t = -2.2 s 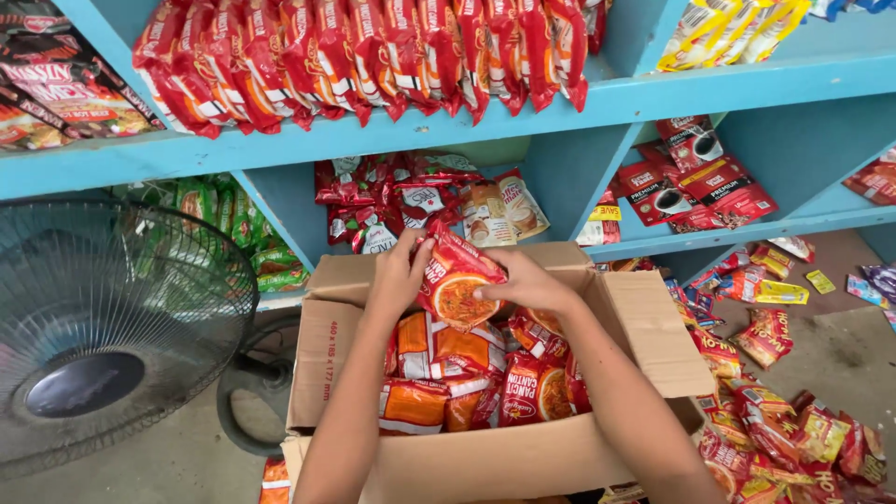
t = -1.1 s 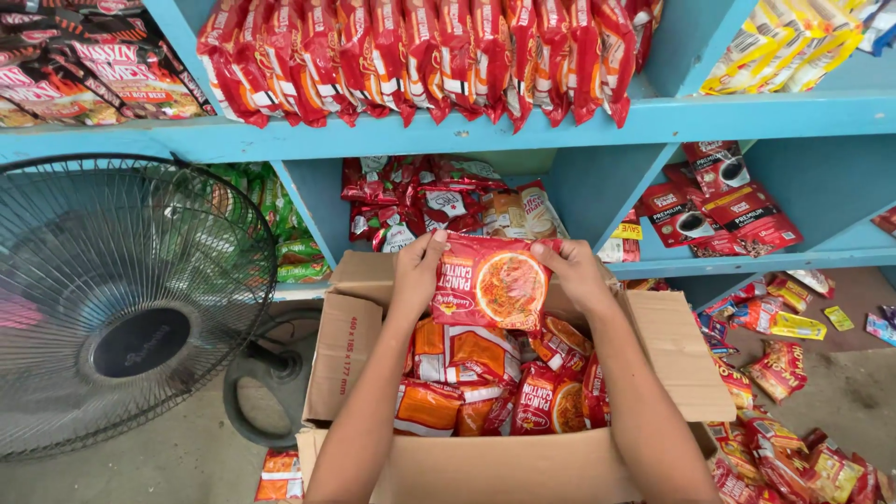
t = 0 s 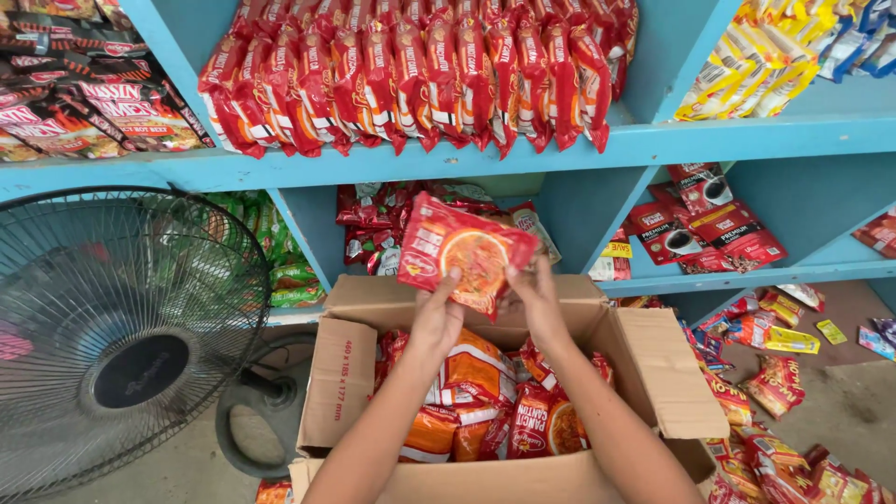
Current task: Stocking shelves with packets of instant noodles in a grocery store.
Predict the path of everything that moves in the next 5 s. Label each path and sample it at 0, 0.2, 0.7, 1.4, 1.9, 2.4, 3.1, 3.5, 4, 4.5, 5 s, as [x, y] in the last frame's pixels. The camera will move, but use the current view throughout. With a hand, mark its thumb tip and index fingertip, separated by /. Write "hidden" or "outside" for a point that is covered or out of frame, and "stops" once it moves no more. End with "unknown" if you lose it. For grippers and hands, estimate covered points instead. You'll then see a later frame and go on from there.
red Pancit Canton noodle packet: [465, 255] [458, 251] [405, 232] [440, 241] [474, 316] [485, 354] [488, 316] [605, 205] [664, 46] [633, 64] [632, 79]
left hand: [459, 272]/[455, 257] [445, 267]/[442, 249] [404, 250]/[398, 237] [428, 253]/[424, 238] [474, 312]/[477, 287] [484, 357]/[499, 333] [489, 319]/[499, 305] [595, 209]/[589, 182] [640, 103]/[628, 42] [604, 77]/[603, 74] [592, 90]/[595, 78]
right hand: [514, 268]/[513, 262] [486, 286]/[484, 298] [488, 292]/[495, 316] [462, 315]/[470, 335] [489, 275]/[494, 259] [497, 288]/[495, 299] [511, 288]/[520, 264] [604, 275]/[646, 192] [668, 53]/[711, 16] [624, 76]/[662, 11] [623, 112]/[632, 25]

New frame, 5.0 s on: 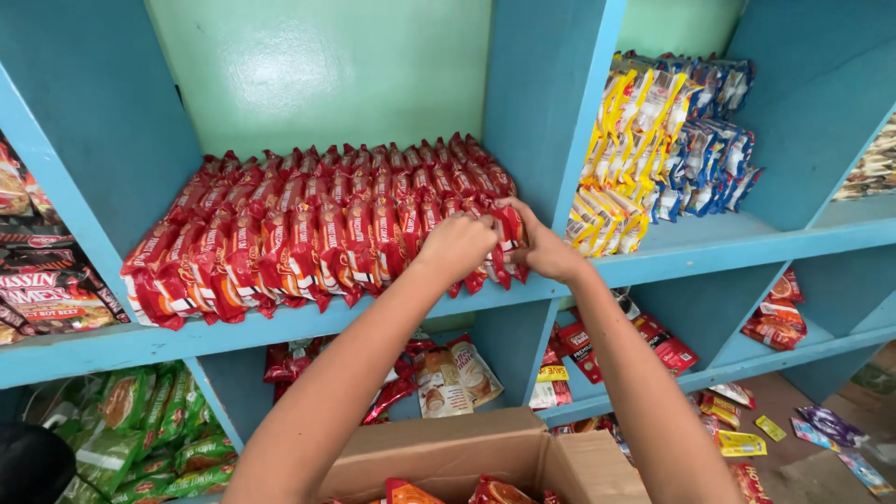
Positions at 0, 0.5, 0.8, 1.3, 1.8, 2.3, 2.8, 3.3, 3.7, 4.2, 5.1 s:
red Pancit Canton noodle packet: [507, 238] [510, 246] [505, 246] [484, 275] stops
red Pancit Canton noodle packet: outside outside outside outside outside [429, 493] [394, 442] [403, 447] [407, 453] outside outside
left hand: [479, 248]/[480, 239] [509, 239]/[503, 196] [508, 254]/[499, 205] [476, 314]/[476, 260] outside/[424, 481] [407, 479]/[408, 461] [329, 433]/[354, 431] [352, 435]/[355, 443] [352, 449]/[352, 454] [335, 448]/[369, 449] outside/[420, 485]
right hand: [507, 262]/[498, 202] [503, 255]/[506, 204] [501, 267]/[512, 204] [499, 275]/[515, 213] outside/[424, 495] [435, 456]/[430, 454] [422, 430]/[422, 401] [446, 397]/[437, 401] [455, 393]/[445, 399] [442, 421]/[438, 429] [423, 432]/[433, 434]

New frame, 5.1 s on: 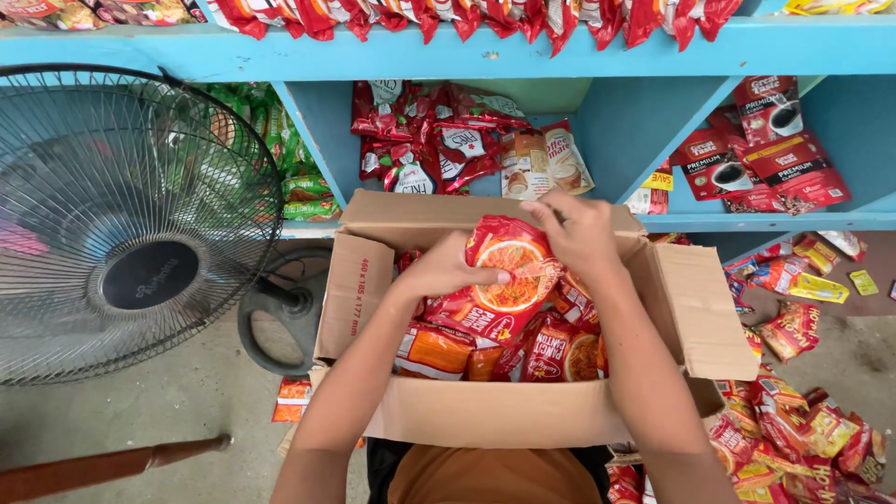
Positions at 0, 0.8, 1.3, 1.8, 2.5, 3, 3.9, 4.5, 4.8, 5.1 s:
red Pancit Canton noodle packet: [501, 277] [494, 235] [453, 183] [516, 196] [513, 214] [512, 212] outside outside outside outside
left hand: [506, 280]/[511, 254] [486, 231]/[486, 215] [435, 194]/[430, 175] [460, 207]/[472, 189] [494, 236]/[493, 208] [479, 238]/[476, 201] [784, 82]/outside outside outside outside
right hand: [527, 205]/[536, 210] [558, 174]/[550, 183] [509, 199]/[512, 180] [574, 159]/[559, 181] [579, 158]/[578, 160] [582, 156]/[577, 156] outside outside outside outside

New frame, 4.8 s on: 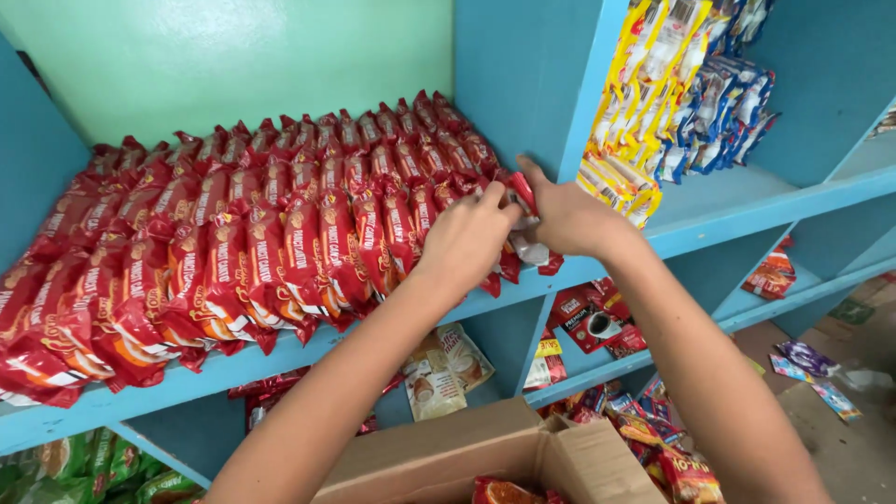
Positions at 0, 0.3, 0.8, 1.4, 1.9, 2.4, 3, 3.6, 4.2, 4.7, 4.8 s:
red Pancit Canton noodle packet: [529, 221] [533, 225] [525, 241] [517, 203] [546, 235] [552, 261] [548, 221] stops
left hand: [489, 231]/[505, 216] [486, 240]/[504, 215] [487, 239]/[501, 215] [513, 213]/[503, 200] [558, 229]/[525, 172] [553, 222]/[525, 166] [422, 349]/[468, 331] [361, 336]/[409, 303] [407, 439]/[417, 406] outside outside
right hand: [524, 241]/[523, 158] [535, 251]/[505, 173] [530, 263]/[511, 176] [541, 249]/[527, 185] [543, 277]/[565, 270] [536, 289]/[550, 295] [473, 330]/[468, 309] [451, 314]/[410, 307] [442, 418]/[438, 407] outside/[423, 492] outside/[424, 493]

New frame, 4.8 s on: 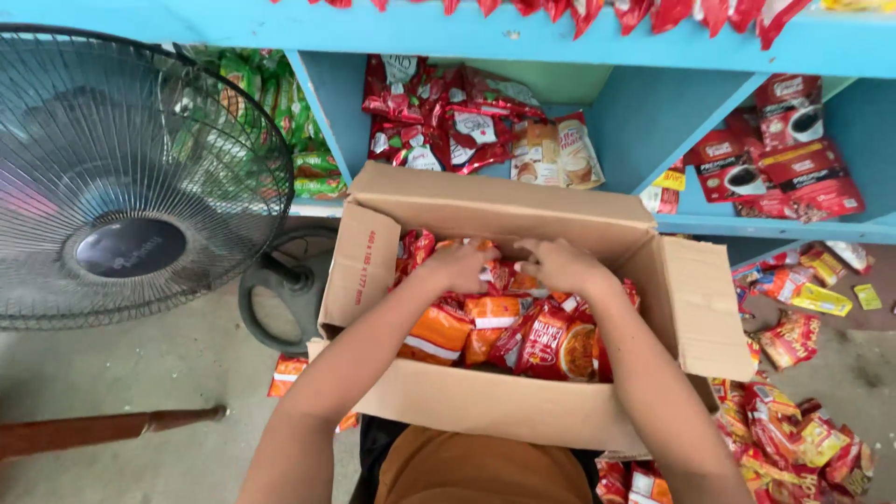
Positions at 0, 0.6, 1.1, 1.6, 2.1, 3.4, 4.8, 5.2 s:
red Pancit Canton noodle packet: [476, 263] [501, 228] [516, 228] [525, 226] [526, 224] [520, 202] outside outside
left hand: [482, 292]/[495, 254] [465, 197]/[478, 200] [468, 199]/[463, 208] [459, 189]/[464, 188] [453, 185]/[449, 187] [493, 222]/[492, 197] outside outside
right hand: [521, 266]/[519, 243] [542, 202]/[553, 182] [574, 192]/[570, 209] [587, 194]/[583, 197] [597, 184]/[592, 197] [581, 186]/[583, 206] [648, 70]/[643, 87] outside

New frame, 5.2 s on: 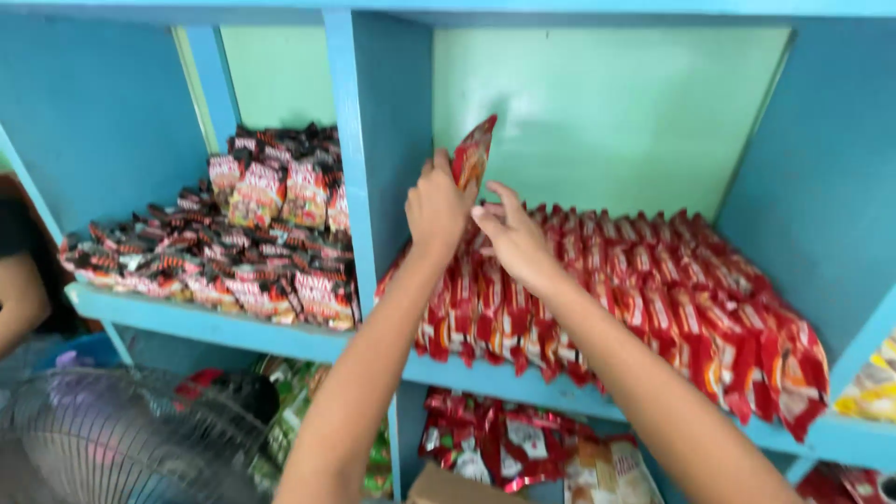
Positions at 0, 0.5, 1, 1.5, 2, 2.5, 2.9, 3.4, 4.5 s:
red Pancit Canton noodle packet: [472, 157] [448, 138] [447, 162] [440, 165] [443, 154] [434, 158] [432, 161] hidden hidden
left hand: [473, 181]/[446, 159] [446, 163]/[432, 149] [449, 185]/[430, 164] [452, 210]/[449, 208] [471, 208]/[465, 186] [452, 213]/[450, 187] [463, 203]/[457, 194] outside/[600, 499] outside
right hand: [477, 210]/[489, 185] [442, 142]/[446, 135] [433, 168]/[433, 153] [433, 184]/[437, 143] [473, 122]/[454, 143] [471, 125]/[465, 144] [516, 185]/[521, 160] outside outside

